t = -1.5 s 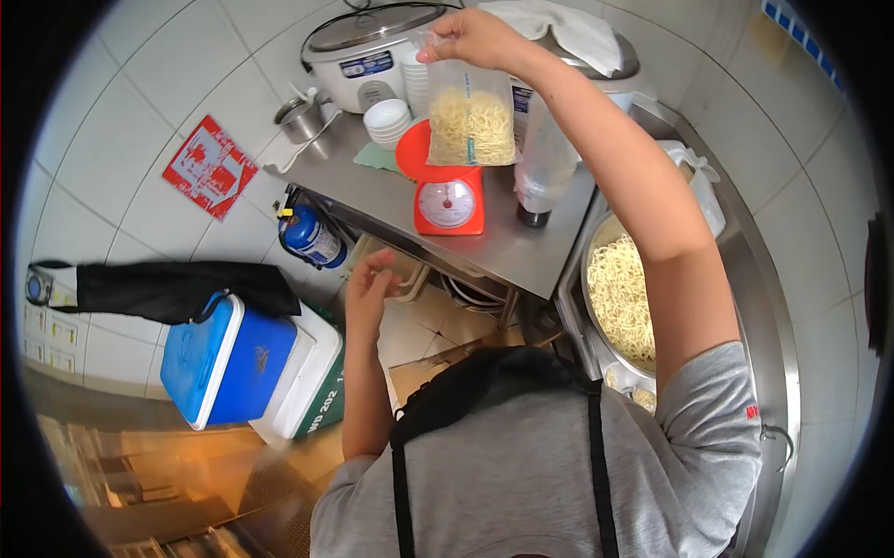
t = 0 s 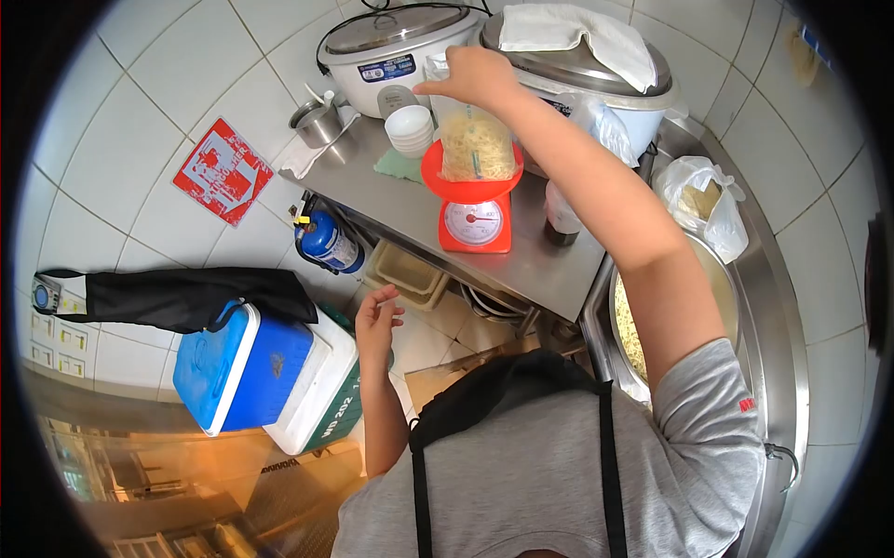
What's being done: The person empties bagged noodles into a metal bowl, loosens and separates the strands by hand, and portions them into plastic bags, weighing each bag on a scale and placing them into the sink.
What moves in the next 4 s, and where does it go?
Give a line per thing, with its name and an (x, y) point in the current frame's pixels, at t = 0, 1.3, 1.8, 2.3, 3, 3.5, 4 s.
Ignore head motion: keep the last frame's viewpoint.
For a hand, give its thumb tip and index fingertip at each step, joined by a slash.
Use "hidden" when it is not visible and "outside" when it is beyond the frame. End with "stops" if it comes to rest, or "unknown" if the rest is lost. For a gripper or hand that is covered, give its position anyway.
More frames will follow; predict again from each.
clear bag of noodles: (475, 142) (589, 313) (579, 319) hidden hidden (585, 308) (683, 267)
left hand: (390, 301)/(392, 288) (613, 271)/(618, 257) (607, 275)/(613, 259) (612, 275)/(623, 255) (579, 279)/(585, 270) (603, 282)/(608, 274) (678, 236)/(673, 233)
right hand: (421, 91)/(453, 71) (595, 259)/(599, 255) (575, 272)/(580, 273) (588, 274)/(590, 271) (571, 282)/(580, 288) (620, 297)/(619, 281) (632, 254)/(628, 234)

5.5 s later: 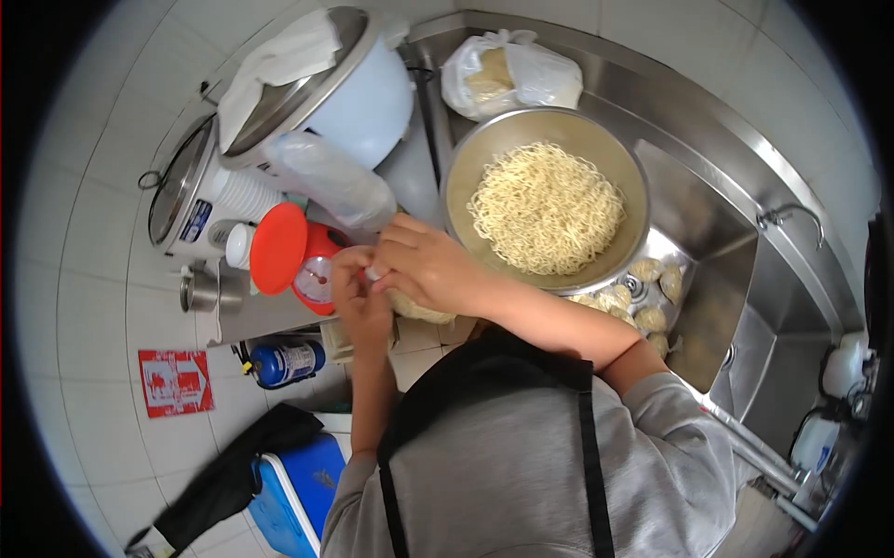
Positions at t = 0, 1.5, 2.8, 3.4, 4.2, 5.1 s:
clear bag of noodles: (419, 304) (445, 179) hidden (624, 330) stops
small tied bag of noodles: (670, 283) (670, 283) (670, 283) (670, 283) (670, 283) (655, 322)
left hand: (388, 268)/(372, 261) (387, 141)/(396, 140) (705, 245)/(712, 211) (660, 195)/(639, 172) (562, 276)/(541, 256) (499, 274)/(475, 258)
right hand: (381, 283)/(385, 266) (465, 159)/(460, 156) (661, 269)/(667, 266) (643, 285)/(641, 257) (638, 306)/(638, 283) (655, 308)/(658, 310)

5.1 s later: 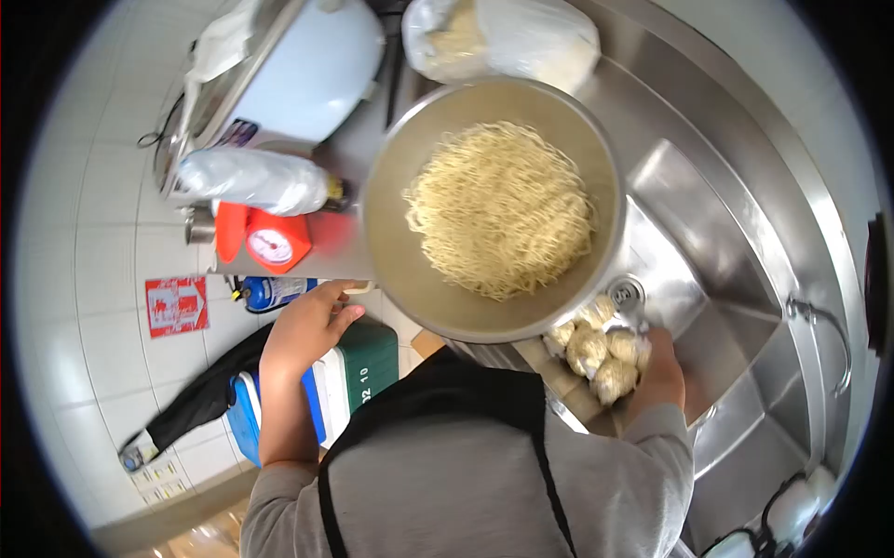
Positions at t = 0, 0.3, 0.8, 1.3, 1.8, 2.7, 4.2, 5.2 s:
clear plastic bag: (254, 181) (254, 181) (253, 165) (158, 151) (272, 107) (536, 154) (364, 140) (466, 228)
clear plastic bag with blue print: hidden hidden hidden (163, 265) (146, 225) (295, 139) (261, 156) (261, 156)
left hand: (359, 311)/(349, 283) (220, 232)/(191, 206) (158, 163)/(170, 156) (44, 224)/(50, 201) (146, 207)/(135, 189) (330, 143)/(317, 137) (276, 154)/(277, 128) (433, 208)/(450, 181)
right hand: (644, 331)/(648, 334) (670, 322)/(675, 320) (760, 227)/(757, 203) (185, 228)/(124, 204) (202, 173)/(189, 152) (638, 134)/(626, 115) (438, 156)/(415, 92) (414, 167)/(430, 131)

